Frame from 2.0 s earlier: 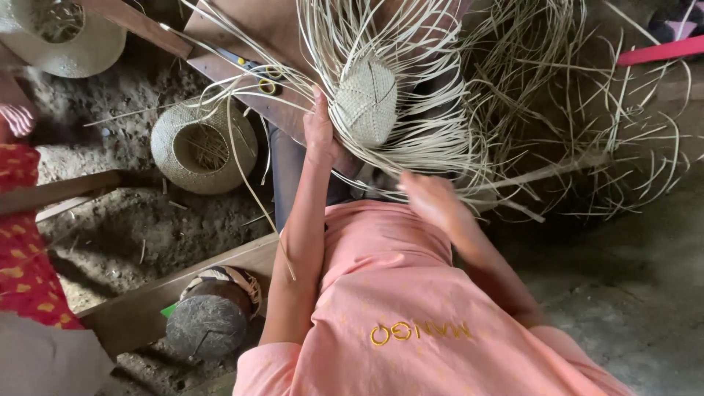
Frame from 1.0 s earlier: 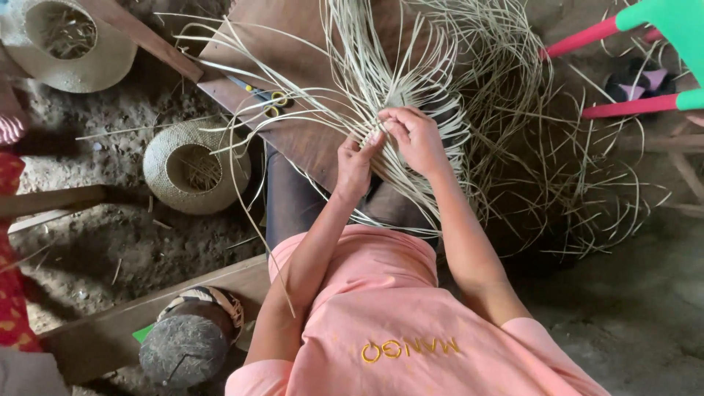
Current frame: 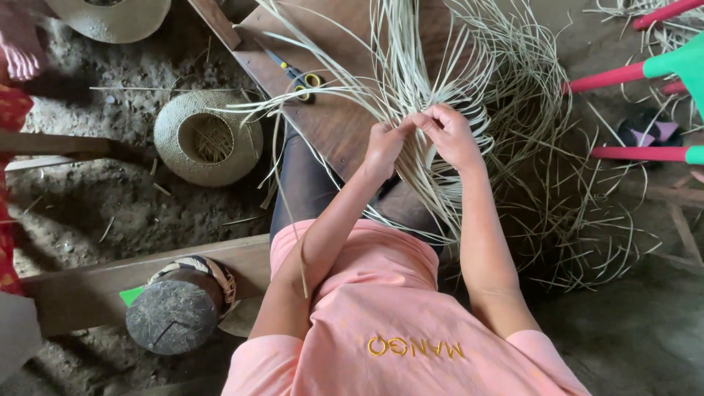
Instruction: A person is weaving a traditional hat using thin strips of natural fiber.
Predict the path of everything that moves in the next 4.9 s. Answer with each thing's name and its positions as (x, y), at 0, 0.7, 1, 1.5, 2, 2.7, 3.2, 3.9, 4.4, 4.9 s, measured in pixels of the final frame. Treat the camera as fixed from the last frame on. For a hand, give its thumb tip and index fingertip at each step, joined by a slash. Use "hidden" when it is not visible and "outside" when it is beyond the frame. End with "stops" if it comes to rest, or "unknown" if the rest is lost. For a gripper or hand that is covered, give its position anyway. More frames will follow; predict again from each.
partly woven straw hat with loose strips: (421, 117) (428, 116) (432, 114) (431, 118) (431, 119) (428, 120) (427, 116) (432, 114) stops
left hand: (414, 115)/(412, 128) (396, 101)/(400, 119) (350, 131)/(365, 155) (393, 134)/(388, 143) (398, 141)/(400, 139) (402, 139)/(406, 136) (394, 139)/(397, 137) (386, 140)/(384, 141) (396, 139)/(396, 136) (401, 131)/(405, 133)
right hand: (412, 115)/(419, 127) (402, 138)/(420, 136) (431, 134)/(433, 168) (419, 155)/(430, 164) (425, 137)/(409, 128) (407, 122)/(399, 127) (407, 144)/(409, 135) (404, 151)/(404, 146) (401, 137)/(401, 133) (407, 139)/(407, 136)

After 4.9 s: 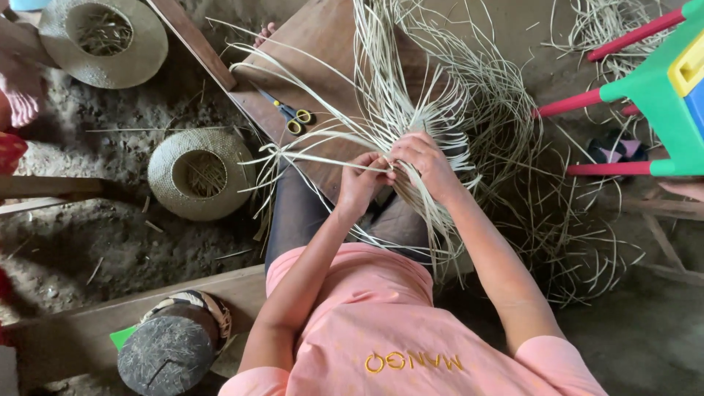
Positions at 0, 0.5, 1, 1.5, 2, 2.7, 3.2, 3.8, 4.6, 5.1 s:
left hand: (387, 157)/(391, 159) (386, 155)/(390, 162) (388, 158)/(387, 164) (391, 159)/(390, 166) (393, 158)/(392, 162) (392, 154)/(391, 164) (395, 157)/(397, 155) (400, 149)/(400, 147) (401, 150)/(398, 146) (400, 144)/(395, 146)
right hand: (393, 164)/(393, 161) (385, 144)/(378, 145) (392, 151)/(390, 155) (378, 154)/(379, 152) (391, 144)/(387, 154) (405, 145)/(391, 156) (392, 152)/(390, 144) (401, 146)/(390, 132) (395, 144)/(397, 141) (395, 156)/(396, 146)

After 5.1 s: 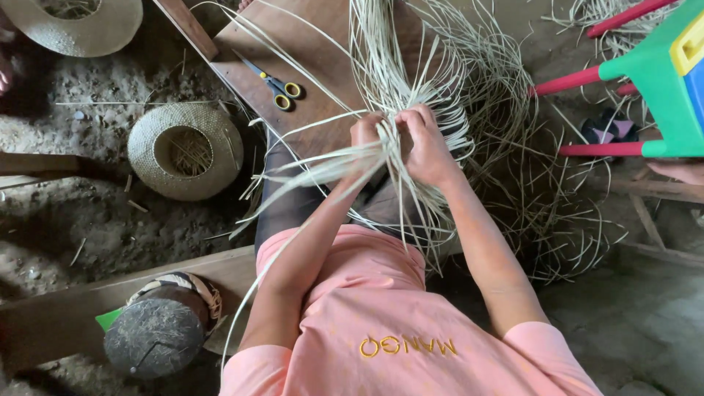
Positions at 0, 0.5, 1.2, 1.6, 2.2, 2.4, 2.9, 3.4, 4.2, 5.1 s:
partly woven straw hat with loose strips: (414, 117) (418, 121) (424, 118) (429, 114) (429, 116) (425, 114) (426, 116) (420, 116) (424, 121) (427, 123)
left hand: (397, 121)/(392, 123) (387, 94)/(391, 93) (344, 56)/(355, 104) (409, 116)/(405, 119) (422, 124)/(407, 115) (408, 119)/(401, 119) (342, 140)/(365, 131) (390, 123)/(385, 131) (397, 141)/(401, 138) (392, 140)/(390, 138)
right hand: (392, 134)/(394, 123) (428, 181)/(409, 172) (503, 220)/(489, 219) (436, 126)/(431, 117) (411, 117)/(414, 116) (409, 116)/(414, 117) (398, 126)/(396, 110) (429, 160)/(445, 137) (415, 123)/(400, 131) (406, 147)/(409, 139)

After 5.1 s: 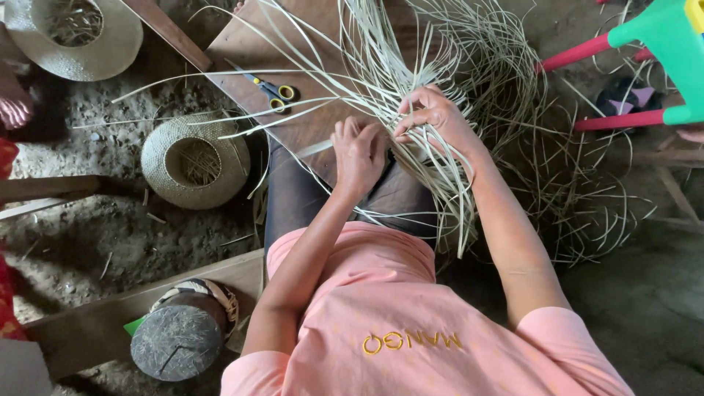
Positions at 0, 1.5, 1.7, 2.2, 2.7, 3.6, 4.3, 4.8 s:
left hand: (382, 136)/(380, 133) (387, 129)/(392, 128) (382, 125)/(385, 125) (394, 132)/(394, 131) (394, 130)/(394, 134) (392, 125)/(394, 126) (392, 133)/(396, 125) (396, 132)/(395, 132)
right hand: (397, 141)/(399, 133) (394, 129)/(395, 124) (395, 135)/(395, 134) (388, 127)/(390, 120) (389, 115)/(384, 117) (397, 137)/(402, 136) (399, 134)/(399, 132) (390, 134)/(387, 114)

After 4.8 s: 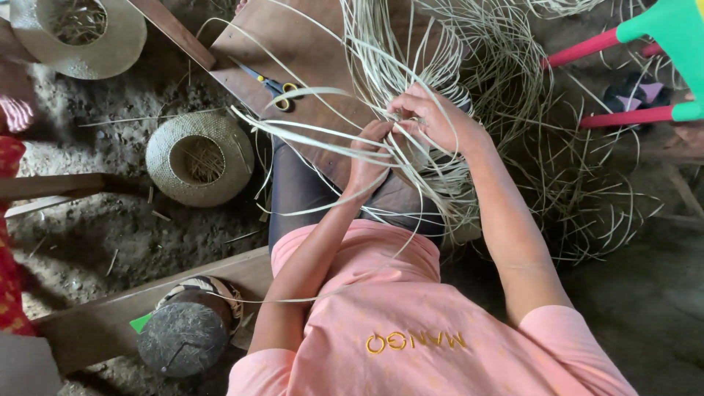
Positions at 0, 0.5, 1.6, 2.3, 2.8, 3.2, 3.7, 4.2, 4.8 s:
partly woven straw hat with loose strips: (411, 117) (416, 116) (421, 108) (426, 121) (439, 111) (433, 110) (432, 113) (438, 108) (433, 107)
left hand: (401, 131)/(400, 131) (399, 126)/(405, 121) (388, 110)/(387, 110) (242, 16)/(267, 45) (410, 115)/(410, 118) (417, 115)/(406, 107) (398, 118)/(388, 121) (410, 156)/(412, 166) (394, 131)/(394, 135)
right hand: (395, 133)/(392, 113) (391, 117)/(393, 119) (408, 155)/(407, 137) (523, 251)/(499, 257) (430, 108)/(423, 105) (414, 112)/(412, 108) (389, 117)/(397, 118) (411, 116)/(411, 113) (444, 143)/(436, 122)

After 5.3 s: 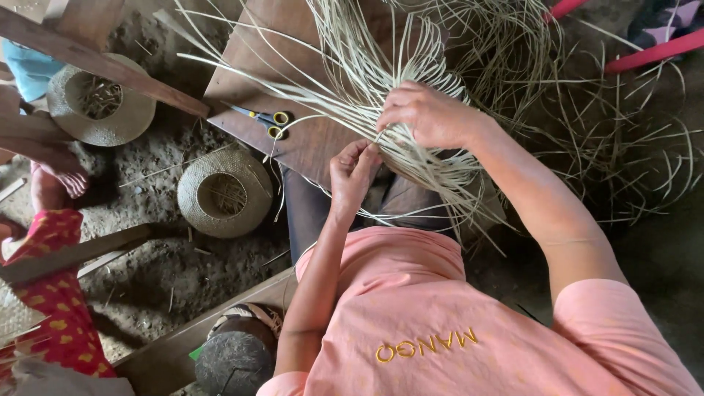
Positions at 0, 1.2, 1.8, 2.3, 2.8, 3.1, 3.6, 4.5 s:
partly woven straw hat with loose strips: (405, 114) (405, 119) (400, 117) (402, 121) (401, 121) (401, 121) (401, 124) (394, 125)
right hand: (406, 120)/(380, 130) (393, 155)/(391, 148) (375, 140)/(378, 135) (378, 135)/(374, 135) (390, 123)/(377, 144) (391, 114)/(368, 136) (379, 125)/(375, 141) (372, 127)/(371, 130)

